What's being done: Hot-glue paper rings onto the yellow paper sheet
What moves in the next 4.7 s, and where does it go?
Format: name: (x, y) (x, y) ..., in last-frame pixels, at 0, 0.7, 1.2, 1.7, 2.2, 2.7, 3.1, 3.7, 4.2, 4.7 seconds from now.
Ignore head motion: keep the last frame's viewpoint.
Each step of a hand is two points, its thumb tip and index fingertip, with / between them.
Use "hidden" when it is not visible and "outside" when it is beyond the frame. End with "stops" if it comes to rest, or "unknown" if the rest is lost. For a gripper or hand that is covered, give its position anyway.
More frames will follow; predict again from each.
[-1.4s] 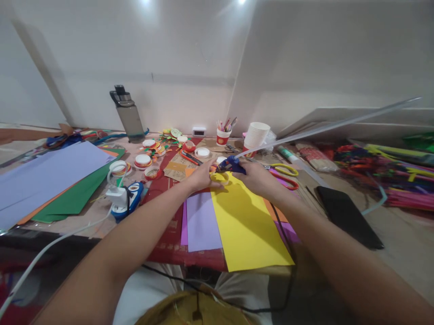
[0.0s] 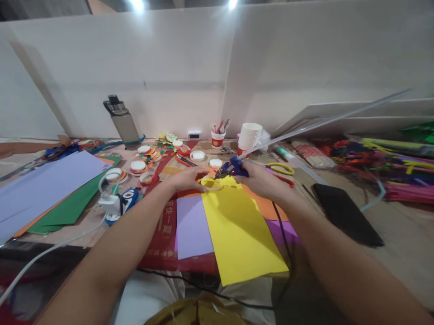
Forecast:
blue hot glue gun: (235, 167) (238, 166) (235, 169) (241, 165) (247, 161) (254, 154) (251, 155) (251, 154) (247, 155) (242, 160)
yellow paper sheet: (240, 227) (252, 210) (245, 197) (247, 195) (248, 194) (250, 194) (244, 191) (244, 191) (244, 191) (228, 184)
white paper ring: (212, 183) (209, 184) (210, 185) (211, 185) (211, 186) (211, 189) (210, 191) (210, 191) (210, 191) (206, 190)
left hand: (206, 191)/(212, 173) (209, 195)/(211, 179) (212, 197)/(215, 177) (216, 196)/(213, 177) (212, 200)/(216, 173) (217, 200)/(218, 174) (204, 173)/(208, 160) (212, 157)/(211, 151) (214, 180)/(214, 173) (205, 171)/(202, 170)
right hand: (234, 176)/(233, 173) (239, 176)/(238, 172) (235, 178)/(235, 176) (240, 174)/(239, 169) (245, 171)/(246, 167) (250, 164)/(248, 157) (247, 166)/(246, 161) (250, 163)/(248, 156) (245, 165)/(244, 160) (241, 170)/(239, 164)

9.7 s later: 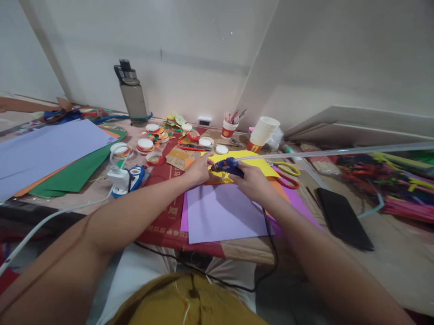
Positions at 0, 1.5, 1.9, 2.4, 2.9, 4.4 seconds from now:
blue hot glue gun: (229, 166) (232, 168) (242, 163) (240, 162) (240, 161) (261, 150)
yellow paper sheet: (243, 164) (243, 165) (231, 169) stops
white paper ring: (216, 172) (216, 171) (209, 170) (208, 169) (208, 169) (226, 186)
lavender paper sheet: (226, 212) (226, 212) (226, 212) (226, 212) (226, 212) (231, 227)
left hand: (224, 181)/(219, 156) (222, 181)/(215, 155) (211, 151)/(208, 159) unknown
right hand: (232, 173)/(231, 172) (236, 174)/(234, 171) (243, 171)/(241, 167) (242, 170)/(238, 165) (244, 168)/(240, 165) (259, 161)/(253, 155)

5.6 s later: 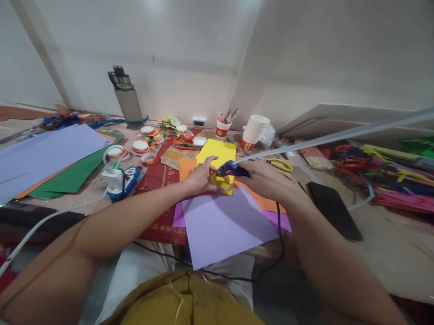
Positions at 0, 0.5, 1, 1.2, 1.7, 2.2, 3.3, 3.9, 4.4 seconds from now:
blue hot glue gun: (232, 169) (236, 170) (236, 170) (238, 172) (229, 171) (239, 174) (238, 165) (249, 151) (250, 145)
left hand: (226, 193)/(219, 159) (226, 192)/(219, 159) (226, 192)/(218, 158) (226, 193)/(218, 158) (226, 193)/(219, 158) (227, 192)/(218, 158) (215, 188)/(217, 165) (199, 171)/(196, 162) (200, 160)/(199, 154)
right hand: (237, 175)/(238, 176) (242, 175)/(240, 175) (242, 176)/(242, 176) (244, 177)/(242, 177) (233, 175)/(230, 176) (245, 179)/(242, 179) (239, 171)/(236, 168) (247, 161)/(246, 159) (244, 151)/(245, 150)

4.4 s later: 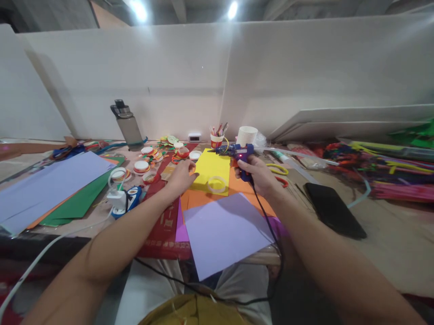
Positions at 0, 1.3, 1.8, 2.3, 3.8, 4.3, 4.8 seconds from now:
blue hot glue gun: (241, 155) (246, 152) (243, 155) (248, 150) (253, 149) (245, 155) (228, 174)
yellow paper sheet: (212, 172) (211, 170) (211, 171) (215, 166) (225, 183) stops
white paper ring: (216, 184) (214, 183) (214, 183) (220, 179) (207, 189) stops
lavender paper sheet: (227, 231) (215, 220) (211, 201) stops
left hand: (199, 174)/(197, 168) (192, 183)/(191, 174) (198, 182)/(191, 178) (202, 170)/(202, 167) (203, 159)/(204, 161) (200, 156)/(199, 159) (180, 145)/(181, 147)
right hand: (236, 162)/(238, 160) (239, 159)/(240, 158) (236, 161)/(239, 161) (240, 158)/(242, 157) (245, 155)/(248, 155) (237, 162)/(238, 161) (229, 184)/(224, 175)

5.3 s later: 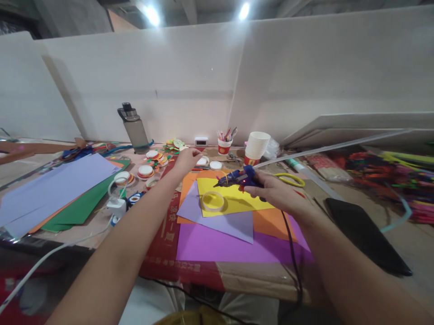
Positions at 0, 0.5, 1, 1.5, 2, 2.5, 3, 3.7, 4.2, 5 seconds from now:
blue hot glue gun: (244, 178) (254, 168) (254, 168) (256, 167) (255, 169) (254, 170) (252, 171) (249, 171) (247, 176) (245, 178)
white paper ring: hidden hidden (208, 161) (203, 143) (209, 179) (209, 184) stops
left hand: (202, 155)/(203, 157) (203, 159)/(204, 159) (206, 162)/(206, 161) (202, 148)/(202, 149) (207, 180)/(207, 181) (205, 183)/(210, 171) (205, 189)/(211, 176) (206, 183)/(210, 175) stops
right hand: (243, 188)/(238, 181) (247, 177)/(246, 176) (247, 176)/(246, 175) (249, 176)/(247, 175) (250, 179)/(249, 177) (249, 180)/(246, 177) (245, 180)/(244, 179) (242, 180)/(242, 177) (240, 183)/(242, 186) (239, 184)/(240, 184)

